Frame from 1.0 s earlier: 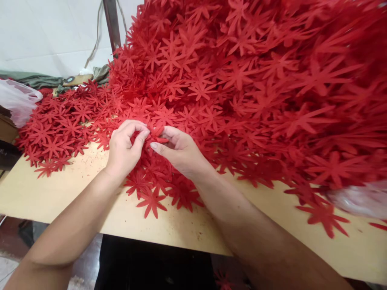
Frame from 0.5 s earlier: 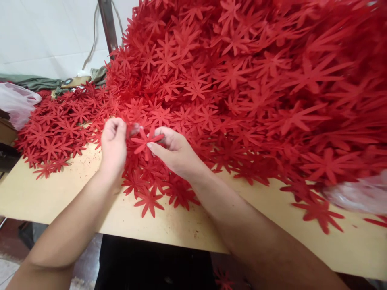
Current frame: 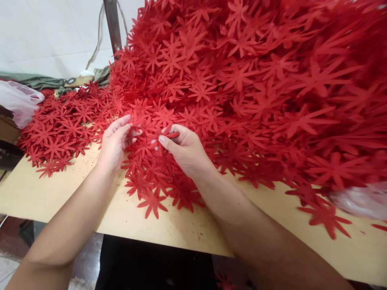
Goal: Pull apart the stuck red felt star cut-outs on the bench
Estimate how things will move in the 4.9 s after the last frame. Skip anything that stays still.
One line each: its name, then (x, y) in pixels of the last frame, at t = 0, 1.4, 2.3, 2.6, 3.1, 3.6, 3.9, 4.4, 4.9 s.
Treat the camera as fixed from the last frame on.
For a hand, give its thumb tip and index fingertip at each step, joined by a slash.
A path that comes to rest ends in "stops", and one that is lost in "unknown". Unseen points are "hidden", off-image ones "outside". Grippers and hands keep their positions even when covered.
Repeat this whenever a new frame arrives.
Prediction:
stack of red felt star cut-outs: (163, 138) (163, 131) (163, 131) (163, 128) (158, 143) (160, 134) (159, 133) (161, 139) (162, 131)
left hand: (132, 124)/(133, 118) (160, 138)/(157, 130) (134, 123)/(134, 119) (137, 125)/(135, 111) (133, 122)/(132, 127) (150, 131)/(152, 129) (157, 136)/(156, 136) (118, 116)/(113, 120) (160, 138)/(158, 131)
right hand: (154, 136)/(164, 138) (164, 126)/(164, 142) (159, 127)/(167, 141) (163, 126)/(176, 144) (145, 145)/(159, 151) (155, 133)/(165, 143) (158, 133)/(166, 145) (152, 139)/(160, 141) (153, 132)/(164, 144)

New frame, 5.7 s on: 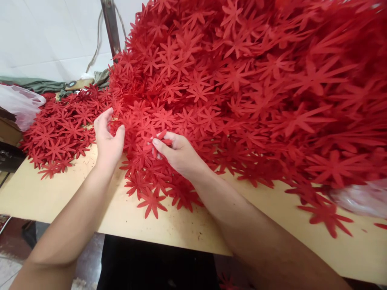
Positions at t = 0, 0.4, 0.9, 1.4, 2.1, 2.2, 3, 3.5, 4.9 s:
left hand: (123, 126)/(112, 112) (162, 143)/(159, 136) (131, 125)/(120, 119) (155, 138)/(155, 137) (156, 137)/(154, 132) (159, 139)/(157, 136) (145, 135)/(149, 126) (159, 142)/(157, 131) (158, 144)/(158, 135)
right hand: (146, 140)/(156, 146) (155, 128)/(163, 149) (151, 139)/(160, 149) (153, 132)/(157, 149) (151, 132)/(166, 152) (151, 134)/(161, 152) (152, 140)/(162, 150) (152, 133)/(167, 150) (164, 120)/(165, 144)

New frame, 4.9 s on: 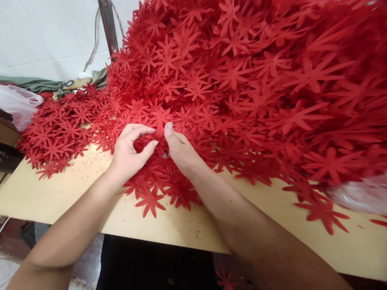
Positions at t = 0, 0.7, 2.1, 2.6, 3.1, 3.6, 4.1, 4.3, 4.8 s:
stack of red felt star cut-outs: (160, 135) (153, 141) (151, 140) (152, 141) (154, 139) (152, 138) (154, 135) (154, 131) (148, 127)
left hand: (156, 143)/(156, 133) (150, 137)/(150, 132) (144, 134)/(148, 135) (105, 112)/(101, 113) (159, 143)/(159, 130) (124, 120)/(119, 111) (161, 142)/(155, 136) (148, 130)/(136, 131) (153, 134)/(144, 133)
right hand: (162, 118)/(163, 143) (141, 150)/(145, 145) (145, 145)/(149, 146) (147, 145)/(149, 145) (147, 134)/(160, 147) (147, 141)/(152, 141) (156, 126)/(168, 147) (153, 126)/(160, 146) (164, 123)/(163, 133)

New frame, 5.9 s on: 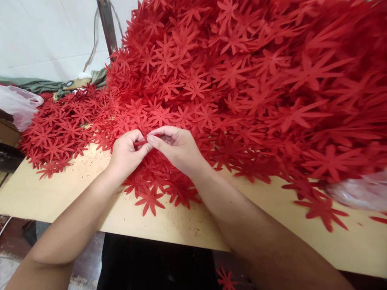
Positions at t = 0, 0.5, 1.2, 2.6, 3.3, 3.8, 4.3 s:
stack of red felt star cut-outs: (147, 139) (153, 135) (166, 121) (154, 126) (153, 129) (178, 117) (165, 125)
red felt star cut-out: hidden hidden hidden hidden (147, 129) (137, 114) (140, 122)
left hand: (153, 143)/(141, 148) (152, 137)/(148, 141) (148, 130)/(132, 128) (157, 140)/(144, 124) (152, 129)/(143, 134) (130, 119)/(121, 120) (142, 128)/(131, 128)
right hand: (145, 139)/(149, 138) (150, 136)/(155, 132) (168, 123)/(173, 119) (160, 130)/(160, 131) (158, 128)/(160, 133) (185, 118)/(189, 120) (172, 129)/(175, 119)

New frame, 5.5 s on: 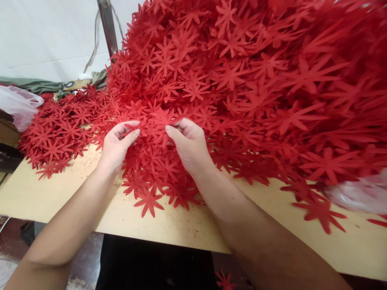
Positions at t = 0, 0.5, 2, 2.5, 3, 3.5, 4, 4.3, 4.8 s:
stack of red felt star cut-outs: (160, 125) (157, 125) (150, 134) (160, 126) (153, 141) (149, 141) (153, 133) (158, 131) (150, 143)
left hand: (145, 130)/(135, 127) (140, 128)/(129, 117) (147, 129)/(132, 140) (136, 130)/(133, 117) (161, 146)/(160, 142) (134, 126)/(133, 133) (141, 130)/(139, 125) (145, 132)/(143, 129) (154, 140)/(150, 147)
right hand: (165, 128)/(167, 129) (159, 129)/(163, 136) (150, 136)/(159, 141) (161, 127)/(165, 123) (153, 132)/(160, 146) (145, 145)/(149, 139) (154, 136)/(159, 135) (164, 127)/(165, 130) (147, 145)/(146, 140)

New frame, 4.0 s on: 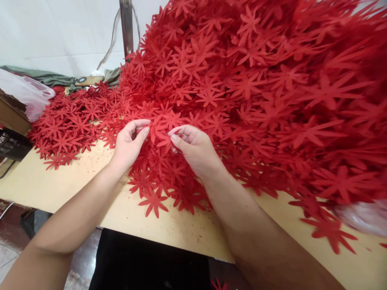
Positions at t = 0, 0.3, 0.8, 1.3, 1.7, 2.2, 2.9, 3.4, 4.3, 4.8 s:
stack of red felt star cut-outs: (164, 133) (169, 131) (161, 143) (171, 138) (189, 129) hidden hidden hidden hidden hidden
small clump of red felt star cut-outs: hidden hidden hidden hidden hidden hidden (85, 113) (170, 119) (195, 135) (206, 133)
left hand: (153, 129)/(151, 124) (157, 131)/(155, 128) (165, 140)/(160, 147) (153, 136)/(156, 127) (100, 133)/(96, 127) (100, 134)/(98, 128) (86, 117)/(83, 111) (165, 124)/(170, 108) (195, 143)/(201, 112) (190, 119)/(199, 101)
right hand: (166, 136)/(171, 136) (176, 128)/(177, 131) (159, 145)/(157, 139) (173, 134)/(175, 142) (187, 128)/(199, 141) (191, 127)/(192, 121) (195, 126)/(192, 121) (200, 119)/(184, 122) (200, 112)/(181, 123) (217, 86)/(202, 129)

